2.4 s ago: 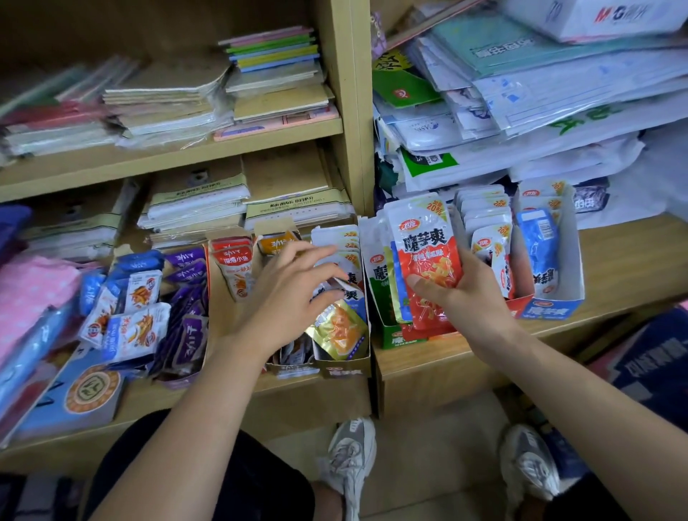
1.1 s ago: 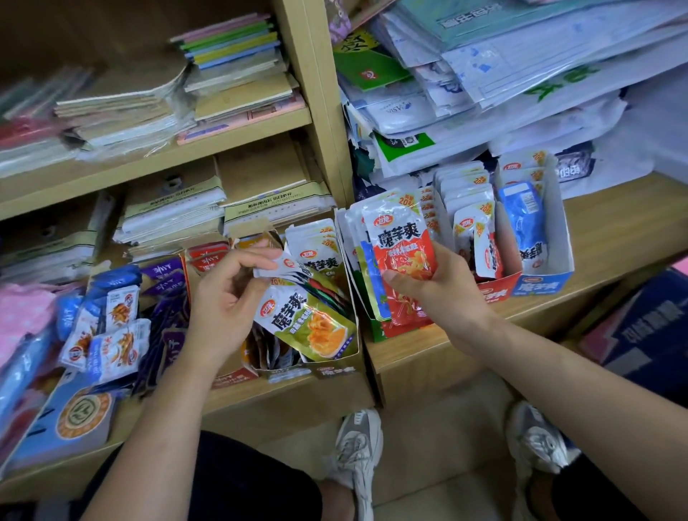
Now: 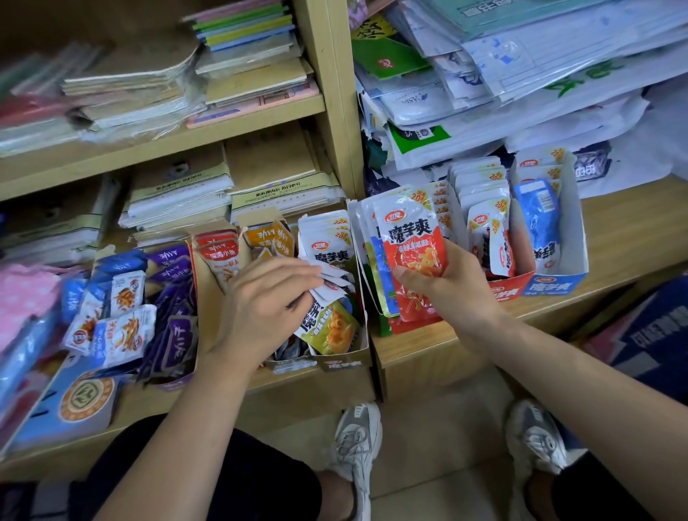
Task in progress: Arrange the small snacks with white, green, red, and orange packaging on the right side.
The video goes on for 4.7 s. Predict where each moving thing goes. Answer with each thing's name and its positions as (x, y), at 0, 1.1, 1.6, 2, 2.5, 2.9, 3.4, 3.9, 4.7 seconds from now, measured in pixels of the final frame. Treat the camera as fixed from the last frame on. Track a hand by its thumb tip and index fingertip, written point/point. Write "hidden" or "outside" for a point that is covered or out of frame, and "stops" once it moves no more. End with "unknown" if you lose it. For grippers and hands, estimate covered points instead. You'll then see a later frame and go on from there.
bunch of snack packets with red-and-white fronts: (411, 254) (432, 238) (449, 235) (452, 228) (380, 251) (400, 249) (408, 190) (369, 177) (300, 201)
blue-and-white snack packet: hidden (320, 198) (401, 227) (410, 248) (434, 256) (477, 234) (621, 174) (567, 212) (565, 219)
green-and-white snack packet: hidden (335, 206) (404, 266) (423, 299) (434, 281) (442, 266) (458, 203) (413, 186) (419, 184)
blue-and-white snack packet: (383, 274) (398, 250) hidden hidden hidden hidden hidden hidden hidden
gold-and-white snack packet: (374, 277) (387, 252) hidden hidden hidden hidden hidden hidden hidden
left hand: (302, 280)/(318, 279) (279, 155)/(286, 138) (364, 181)/(376, 160) (397, 197)/(374, 162) (418, 261)/(417, 251) (448, 263)/(441, 252) (460, 206)/(437, 185) (415, 193)/(396, 171) (313, 203)/(292, 191)
right hand: (395, 262)/(404, 248) (411, 245)/(419, 232) (474, 201)/(429, 213) (420, 253)/(418, 238) (423, 266)/(437, 244) (477, 246)/(470, 238) (639, 175)/(626, 184) (574, 230)/(576, 212) (423, 193)/(447, 198)

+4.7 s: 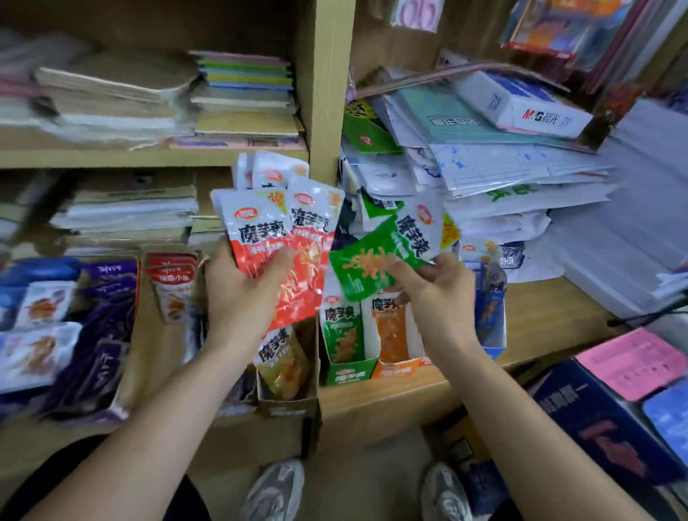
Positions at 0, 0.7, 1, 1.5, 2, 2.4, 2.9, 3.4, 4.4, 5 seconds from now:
bunch of snack packets with red-and-white fronts: (277, 245) (277, 249) (322, 274) (319, 265) (325, 238) (331, 240) (337, 247) (342, 247) (385, 257) (398, 244)
green-and-white snack packet: (387, 251) (348, 336) stops
pair of red-and-white snack packets: (285, 252) (283, 259) (333, 282) (367, 324) (493, 281) (464, 289) (462, 301) (445, 314) stops
blue-and-white snack packet: hidden hidden hidden (349, 258) (374, 243) (379, 249) (387, 259) (392, 261) (467, 295) (494, 310)
gold-and-white snack packet: hidden hidden hidden (325, 249) (347, 227) (353, 232) (361, 239) (366, 241) (431, 272) (451, 261)
left hand: (290, 249)/(272, 235) (289, 253)/(269, 236) (340, 280)/(311, 249) (359, 290)/(337, 272) (361, 262)/(339, 248) (368, 265)/(344, 251) (373, 273)/(351, 252) (378, 275)/(355, 254) (407, 280)/(402, 258) (427, 268)/(409, 246)
right hand: (389, 260)/(409, 268) (374, 310)/(376, 298) (378, 283)/(384, 264) (407, 277)/(387, 276) (500, 257)/(514, 278) (472, 280)/(480, 279) (467, 303)/(481, 317) (419, 350)/(431, 285) (478, 289)/(484, 275) (481, 314)/(496, 331)

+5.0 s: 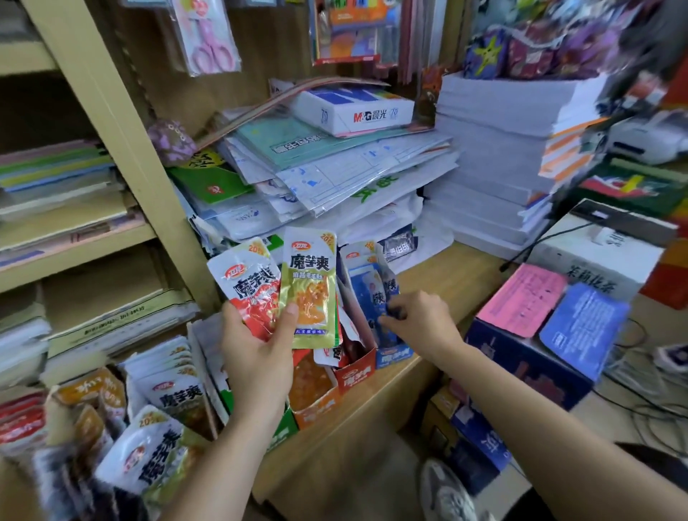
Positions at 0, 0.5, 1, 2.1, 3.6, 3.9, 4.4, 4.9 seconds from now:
bunch of snack packets with red-and-white fronts: (254, 292) (305, 297) (256, 310) outside (66, 367) (99, 358) (91, 359) (101, 351)
gold-and-white snack packet: (310, 288) (359, 304) (330, 310) (145, 481) (159, 482) stops
green-and-white snack packet: hidden hidden (294, 322) outside (167, 350) (203, 336) (236, 350) (234, 384)
left hand: (292, 304)/(267, 289) (333, 322)/(318, 297) (290, 336)/(286, 321) outside (141, 386)/(117, 364) (154, 366)/(139, 349) (126, 364)/(107, 354) (133, 358)/(112, 345)
right hand: (382, 315)/(400, 325) (360, 311)/(383, 279) (340, 318)/(331, 309) (151, 469)/(175, 439) (160, 363)/(187, 339) (212, 341)/(205, 337) (241, 345)/(248, 372) (230, 420)/(221, 403)

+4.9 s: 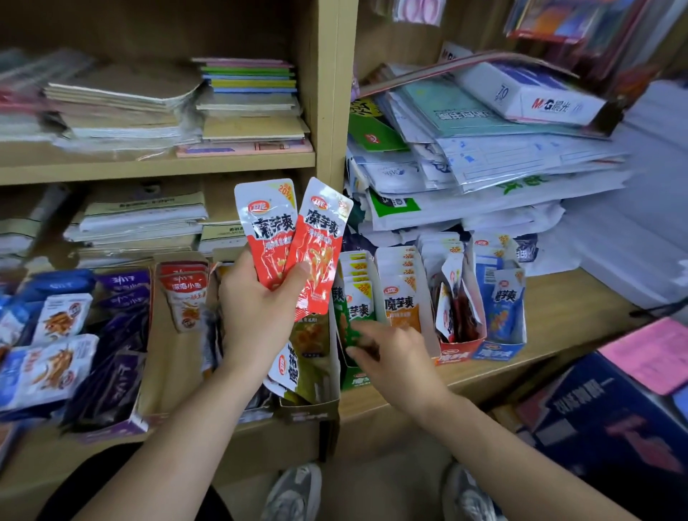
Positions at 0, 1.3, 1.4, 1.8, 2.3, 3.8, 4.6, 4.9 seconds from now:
bunch of snack packets with red-and-white fronts: (292, 245) (535, 276) (513, 276) (488, 303) stops
green-and-white snack packet: (358, 317) (400, 332) stops
orange-and-white snack packet: (401, 312) (401, 312) (401, 312) (401, 312) (401, 312) (419, 366) (415, 359) (411, 359)
left hand: (304, 261)/(291, 244) (458, 297)/(453, 277) (447, 300)/(456, 280) (460, 295)/(477, 288) (406, 271)/(414, 253) (407, 282)/(408, 278) (352, 275)/(354, 257) (349, 290)/(357, 281)
right hand: (348, 345)/(343, 328) (548, 276)/(556, 279) (521, 286)/(528, 276) (482, 335)/(498, 273) (485, 314)/(490, 269) (437, 372)/(426, 362) (439, 369)/(435, 359) (424, 368)/(415, 367)

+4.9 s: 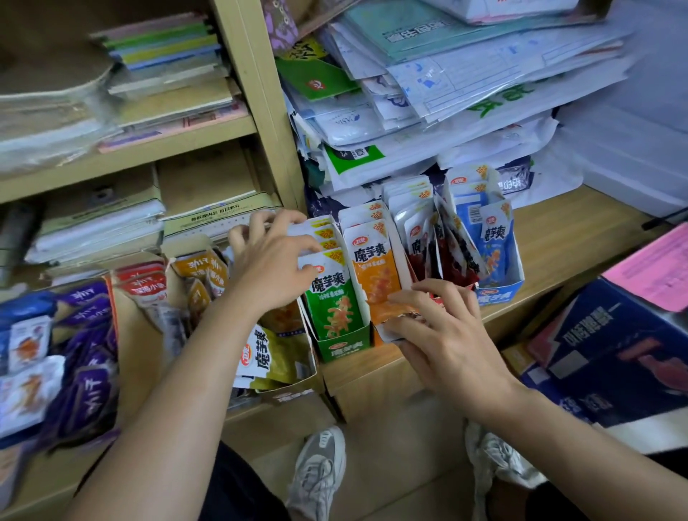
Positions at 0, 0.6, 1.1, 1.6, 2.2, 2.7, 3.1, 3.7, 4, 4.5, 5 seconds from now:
green-and-white snack packet: (331, 295) (336, 312) (345, 338) (350, 342) (342, 336) (339, 336) (340, 337) (340, 339) (340, 338) (349, 337) hidden
stack of green-and-white snack packets: (324, 258) (324, 258) (324, 258) (337, 282) (330, 315) (334, 325) (332, 325) (308, 315) (308, 313) (323, 318) (320, 318)
left hand: (315, 262)/(323, 250) (290, 293)/(320, 287) (286, 284)/(296, 278) (295, 255)/(315, 239) (305, 303)/(318, 298) (315, 239)/(308, 239) (307, 260)/(304, 256) (323, 248)/(326, 223) (321, 246)/(321, 236) (305, 317)/(330, 312) (255, 293)/(251, 250)
right hand: (399, 331)/(390, 331) (351, 335)/(348, 281) (343, 344)/(353, 338) (342, 357)/(354, 345) (335, 349)/(338, 310) (340, 342)/(348, 334) (340, 337)/(352, 320) (335, 361)/(328, 313) (337, 364)/(328, 308) (347, 358)/(355, 304) (303, 343)/(317, 313)

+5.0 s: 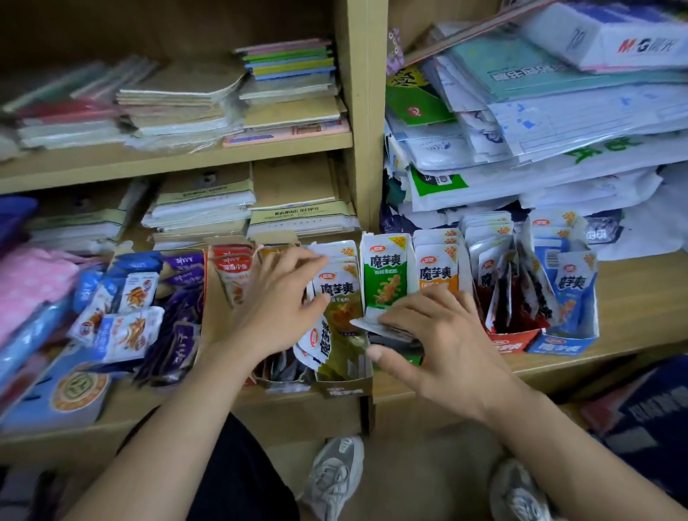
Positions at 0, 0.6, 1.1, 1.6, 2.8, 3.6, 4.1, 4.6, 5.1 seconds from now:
blue-and-white snack packet: (572, 290) (572, 290) (572, 290) (572, 290) (589, 254) (597, 297) (621, 322) (606, 352) (633, 359)
stack of green-and-white snack packets: (385, 327) (393, 343) (414, 326) (391, 341) stops
stack of blue-and-white snack packets: (550, 256) (550, 256) (550, 256) (550, 256) (550, 256) (568, 261) (599, 285) (600, 309) (606, 319)
left hand: (329, 291)/(332, 252) (306, 334)/(323, 343) (453, 338)/(461, 299) (518, 335)/(493, 246) (529, 268)/(569, 219) (561, 252)/(560, 242) (587, 258)/(598, 259) (595, 307)/(588, 304) (582, 296)/(597, 272)
right hand: (373, 346)/(384, 321) (372, 338)/(364, 333) (488, 288)/(502, 255) (544, 311)/(541, 286) (584, 270)/(575, 262) (624, 298)/(620, 283) (614, 330)/(649, 316) (618, 373)/(620, 352) (613, 363)/(632, 336)

